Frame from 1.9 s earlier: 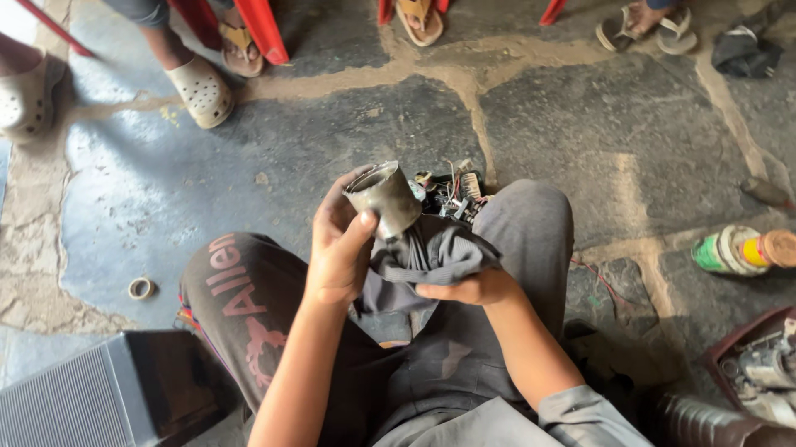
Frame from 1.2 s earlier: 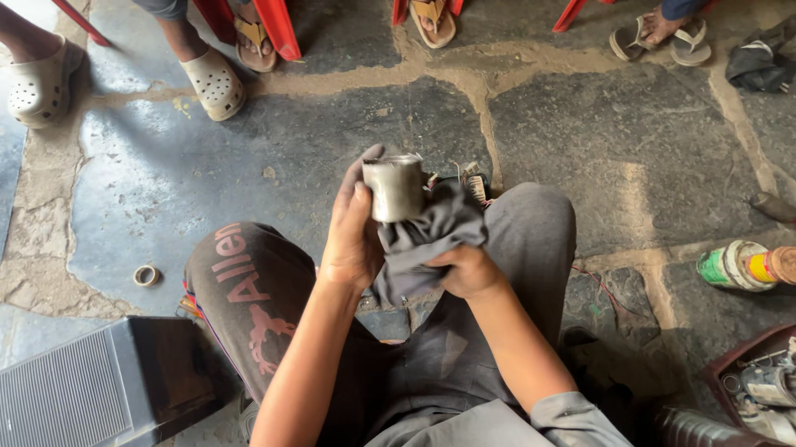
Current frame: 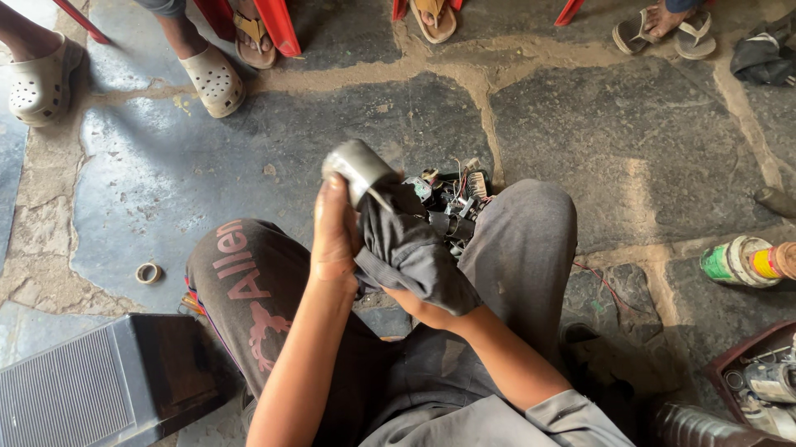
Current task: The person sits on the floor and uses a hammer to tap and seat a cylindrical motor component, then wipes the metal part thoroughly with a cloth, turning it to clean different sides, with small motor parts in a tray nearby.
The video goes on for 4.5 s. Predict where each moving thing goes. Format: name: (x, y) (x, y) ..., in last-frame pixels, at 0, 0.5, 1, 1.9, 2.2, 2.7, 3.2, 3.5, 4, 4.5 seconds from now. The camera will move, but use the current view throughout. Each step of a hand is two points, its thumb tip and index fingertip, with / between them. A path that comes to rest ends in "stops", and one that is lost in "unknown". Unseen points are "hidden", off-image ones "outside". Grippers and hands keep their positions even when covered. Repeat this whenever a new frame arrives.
silver metal motor housing with green label: (361, 173) (392, 187) (380, 213) (379, 184) (395, 183) (394, 178) (394, 186) (294, 162) (343, 216) (371, 235)
gray cleaning cloth: (413, 257) (423, 257) (421, 272) (426, 253) (422, 257) (428, 256) (439, 241) (474, 222) (479, 227) (496, 231)
left hand: (334, 178)/(366, 163) (399, 202)/(386, 167) (386, 239)/(390, 173) (376, 188)/(389, 165) (398, 187)/(400, 161) (399, 185)/(409, 171) (383, 206)/(407, 156) (339, 182)/(296, 126) (372, 220)/(298, 171) (404, 277)/(348, 195)
right hand: (380, 278)/(372, 268) (386, 243)/(389, 223) (421, 288)/(402, 264) (386, 244)/(383, 222) (382, 270)/(386, 261) (406, 271)/(406, 251) (447, 253)/(429, 216) (526, 210)/(510, 186) (535, 219)/(525, 201) (529, 232)/(517, 219)

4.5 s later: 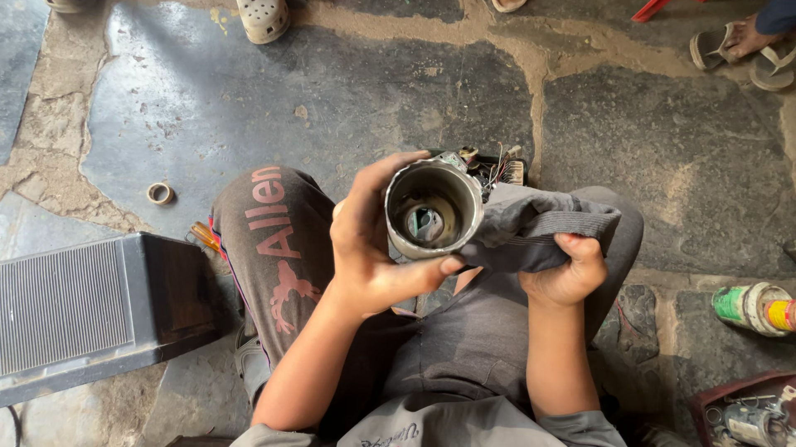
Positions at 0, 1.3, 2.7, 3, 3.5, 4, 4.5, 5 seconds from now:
silver metal motor housing with green label: (433, 210) (480, 207) (504, 199) (516, 203) (504, 191) (501, 178) (491, 205) (444, 181)
gray cleaning cloth: (537, 228) (526, 217) (549, 209) (566, 208) (550, 196) (548, 171) (540, 177) (533, 177)
left hand: (460, 263)/(415, 160) (487, 226)/(470, 176) (516, 247)/(495, 157) (526, 250)/(505, 150) (510, 205)/(505, 135) (520, 207)/(481, 143) (496, 184)/(495, 177) (453, 170)/(453, 149)
right hand: (572, 237)/(564, 221) (483, 265)/(483, 224) (572, 218)/(505, 179) (577, 207)/(518, 168) (554, 175)/(499, 157) (566, 159)/(518, 145) (560, 166)/(540, 150) (589, 166)/(593, 155)

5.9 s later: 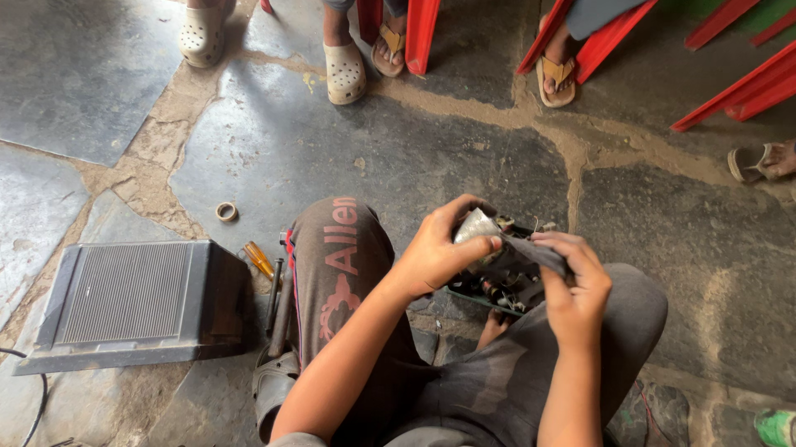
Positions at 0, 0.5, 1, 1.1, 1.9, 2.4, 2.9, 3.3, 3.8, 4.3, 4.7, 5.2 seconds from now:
silver metal motor housing with green label: (479, 236) (480, 268) (467, 275) (461, 269) (474, 244) (429, 241) (465, 276) (452, 268) (451, 276) (448, 288) (505, 338) (458, 271)
gray cleaning cloth: (527, 258) (522, 290) (528, 291) (515, 299) (503, 259) (485, 250) (511, 273) (478, 290) (448, 303) (491, 242) (486, 234) (545, 247)
left hand: (495, 243)/(491, 214) (487, 250)/(483, 247) (480, 259)/(489, 252) (467, 248)/(484, 245) (487, 246)/(467, 182) (432, 208)/(447, 184) (484, 264)/(488, 205) (464, 247)/(481, 200) (460, 258)/(491, 204) (468, 287)/(501, 225) (533, 355)/(568, 284) (483, 268)/(503, 218)
right hand: (540, 259)/(537, 245) (545, 263)/(548, 247) (547, 269)/(533, 254) (521, 271)/(502, 259) (502, 242)/(487, 229) (527, 251)/(502, 234) (532, 259)/(516, 256) (510, 248)/(478, 248) (441, 296)/(437, 286) (476, 254)/(475, 238) (499, 242)/(480, 228) (530, 213)/(507, 210)

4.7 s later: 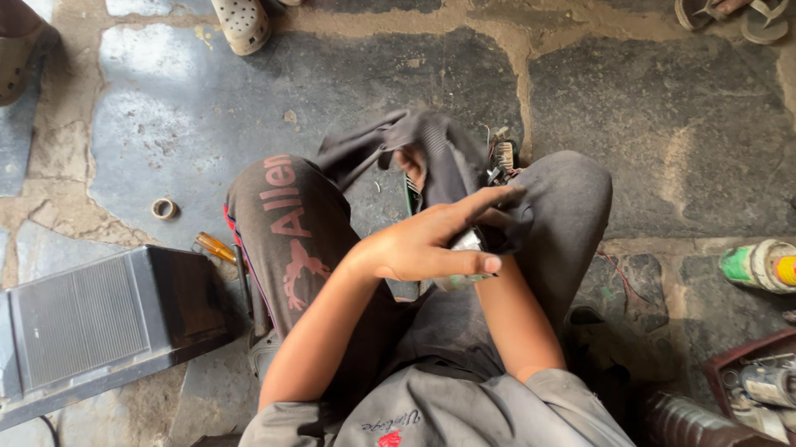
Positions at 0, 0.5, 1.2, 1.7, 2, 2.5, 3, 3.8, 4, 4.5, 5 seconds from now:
silver metal motor housing with green label: (461, 258) (397, 204) (418, 180) (422, 151) (464, 157) (490, 152) (478, 156) (485, 139) (486, 144) (429, 158) (396, 157)
gray cleaning cloth: (429, 155) (488, 153) (487, 159) (456, 156) (498, 162) (523, 150) (528, 136) (519, 136) (519, 134) (460, 149) (421, 172)
left hand: (490, 268)/(515, 186) (418, 195)/(432, 134) (433, 149)/(437, 122) (434, 140)/(423, 94) (475, 174)/(456, 88) (480, 179)/(474, 116) (501, 188)/(471, 124) (504, 163)/(469, 110) (497, 175)/(471, 114) (417, 178)/(434, 122) (389, 187)/(414, 147)
right hand: (444, 160)/(421, 151) (464, 119)/(440, 123) (457, 164)/(465, 147) (442, 182)/(432, 147) (474, 167)/(464, 145) (539, 147)/(489, 135) (520, 135)/(510, 131) (526, 128)/(491, 123) (531, 120)/(496, 116) (423, 198)/(434, 191) (423, 218)/(419, 202)

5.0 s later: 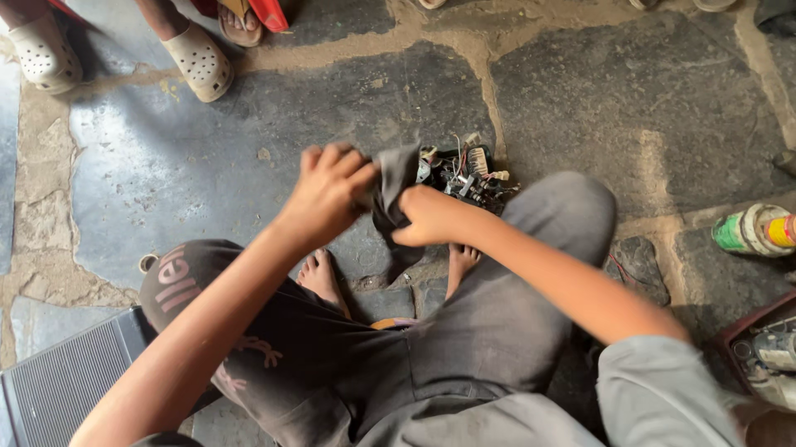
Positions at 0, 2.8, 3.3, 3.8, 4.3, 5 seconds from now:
silver metal motor housing with green label: (366, 184) (425, 230) stops
gray cleaning cloth: (397, 192) hidden (456, 160) (421, 194) (429, 201) (420, 227)
dark gray motor housing with two bolts: hidden (413, 181) (362, 171) (372, 205) (378, 221) (393, 218)
left hand: (366, 213)/(383, 171) (416, 189)/(403, 185) (344, 177)/(380, 168) (358, 184)/(398, 194) (368, 199)/(375, 202) (406, 235)/(405, 213)

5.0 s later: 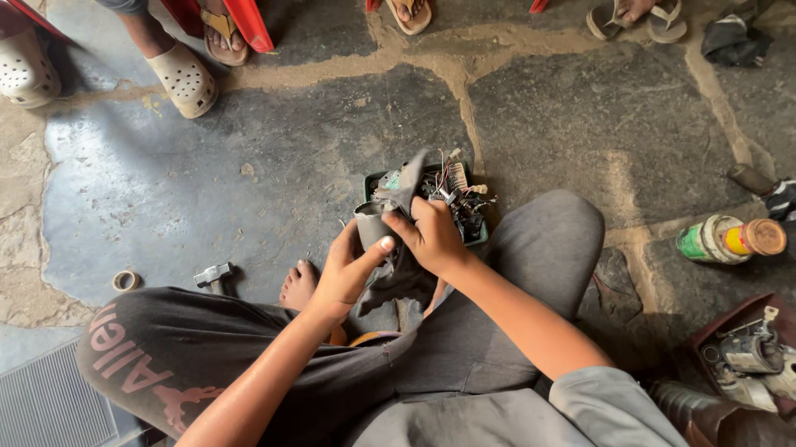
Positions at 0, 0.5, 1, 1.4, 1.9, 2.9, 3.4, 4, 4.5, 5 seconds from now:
gray cleaning cloth: (400, 236) (401, 192) (396, 172) (407, 182) (389, 188) (378, 245) (391, 219) (411, 214) (366, 189) (330, 205)
dark gray motor housing with two bolts: (374, 227) (351, 211) (342, 210) (352, 206) (356, 220) (367, 200) (365, 195) (352, 186) (337, 172) (308, 179)
left hand: (387, 243)/(386, 223) (326, 210)/(361, 212) (310, 208)/(359, 207) (318, 202)/(370, 208) (355, 207)/(363, 198) (371, 221)/(360, 188) (364, 208)/(351, 196) (354, 203)/(325, 167) (347, 200)/(315, 148) (310, 194)/(306, 169)
right hand: (385, 217)/(403, 216) (440, 150)/(423, 160) (442, 153)/(396, 157) (427, 165)/(420, 154) (393, 233)/(377, 203) (384, 199)/(389, 200) (402, 182)/(416, 197) (437, 170)/(435, 157) (342, 243)/(362, 148) (305, 213)/(318, 164)

